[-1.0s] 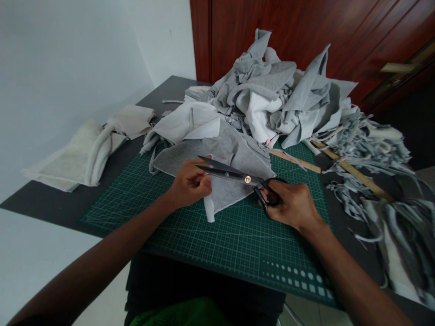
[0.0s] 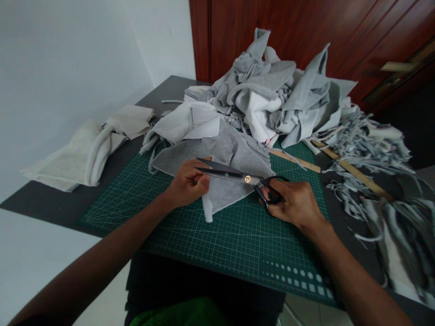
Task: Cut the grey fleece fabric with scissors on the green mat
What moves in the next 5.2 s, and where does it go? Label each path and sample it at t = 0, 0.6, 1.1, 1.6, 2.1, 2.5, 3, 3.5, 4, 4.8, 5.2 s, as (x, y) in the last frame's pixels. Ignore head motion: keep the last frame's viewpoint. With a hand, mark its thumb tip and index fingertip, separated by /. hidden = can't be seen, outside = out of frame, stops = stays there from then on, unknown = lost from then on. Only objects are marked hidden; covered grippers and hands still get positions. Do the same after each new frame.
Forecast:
black tailor scissors: (247, 179) (247, 177) (251, 175) (246, 179) (245, 179) (257, 166) (245, 182) (255, 170) (250, 177) stops
left hand: (214, 175)/(196, 187) (216, 173)/(194, 184) (210, 169)/(194, 184) (211, 172)/(200, 184) (208, 172)/(197, 187) (209, 172)/(193, 185) (199, 167)/(198, 184) (194, 168)/(189, 184) (193, 169)/(188, 185) (195, 174)/(187, 188) (196, 175)/(190, 189)
right hand: (267, 195)/(269, 198) (269, 194)/(270, 198) (264, 194)/(271, 198) (262, 195)/(268, 200) (262, 194)/(268, 200) (266, 191)/(272, 197) (260, 194)/(267, 200) (269, 187)/(277, 193) (266, 192)/(271, 197) stops

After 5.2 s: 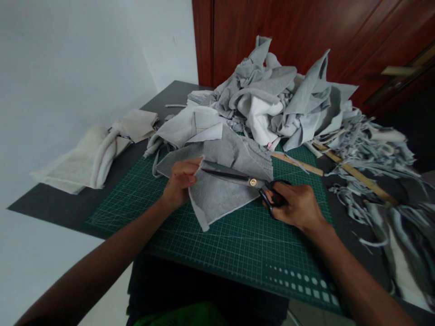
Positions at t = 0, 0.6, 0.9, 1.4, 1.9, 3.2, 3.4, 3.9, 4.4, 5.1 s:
left hand: (201, 179)/(195, 192) (206, 174)/(190, 190) (206, 174)/(189, 188) (205, 170)/(190, 186) (203, 169)/(187, 186) (206, 170)/(188, 186) (205, 169)/(189, 185) (207, 168)/(191, 184) (204, 166)/(186, 183) (204, 168)/(189, 185)

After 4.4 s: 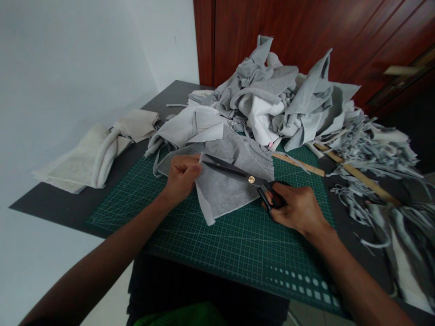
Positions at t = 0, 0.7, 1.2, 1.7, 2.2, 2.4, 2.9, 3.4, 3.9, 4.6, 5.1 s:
left hand: (205, 166)/(187, 183) (205, 168)/(190, 185) (209, 168)/(192, 184) (206, 165)/(187, 183) (205, 165)/(188, 183) (206, 166)/(189, 183) (208, 168)/(192, 184) (205, 164)/(188, 182) (205, 163)/(187, 182) (209, 165)/(190, 183) (214, 165)/(192, 183)

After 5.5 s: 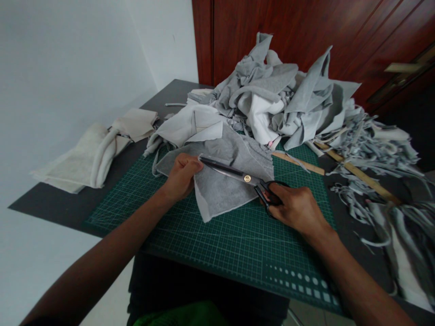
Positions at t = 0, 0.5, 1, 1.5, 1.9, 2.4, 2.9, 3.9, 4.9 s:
left hand: (212, 163)/(193, 182) (211, 165)/(189, 182) (210, 167)/(189, 184) (207, 168)/(189, 185) (208, 172)/(189, 187) unknown
right hand: (274, 199)/(271, 201) (267, 200)/(271, 202) (265, 202)/(269, 206) (265, 203)/(269, 207) (270, 204)/(273, 207) (272, 203)/(276, 208) (269, 206)/(271, 209) (265, 203)/(272, 208) (269, 204)/(274, 208)

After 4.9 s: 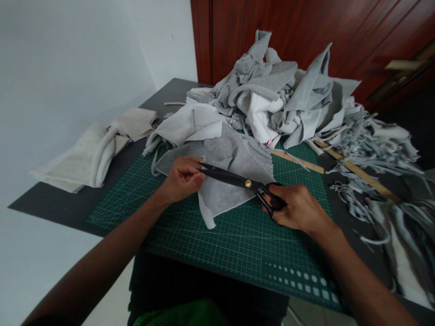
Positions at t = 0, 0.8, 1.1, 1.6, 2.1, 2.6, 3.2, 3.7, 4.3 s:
left hand: (209, 177)/(191, 185) (219, 182)/(195, 190) (215, 185)/(196, 193) (218, 184)/(197, 193) (218, 180)/(192, 188) (216, 181)/(196, 190) stops

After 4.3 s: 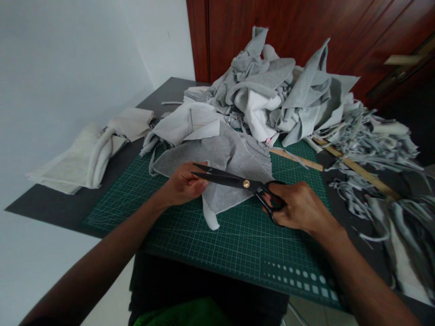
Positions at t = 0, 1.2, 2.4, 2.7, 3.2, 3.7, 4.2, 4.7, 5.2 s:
black tailor scissors: (246, 184) (243, 184) (244, 183) (245, 184) (244, 184) (244, 184) (249, 170) (250, 175) (247, 177)
left hand: (214, 183)/(192, 190) (217, 182)/(192, 191) (216, 183)/(191, 191) (216, 185)/(193, 191) (216, 183)/(191, 189) (217, 185)/(193, 191) (216, 184)/(189, 189) (207, 178)/(186, 187) (201, 172)/(184, 184)
right hand: (272, 203)/(273, 206) (270, 204)/(272, 208) (273, 203)/(273, 207) (268, 205)/(271, 206) (272, 202)/(273, 207) (270, 204)/(270, 206) (270, 194)/(273, 200) (266, 198)/(270, 200) (268, 200)/(268, 199)

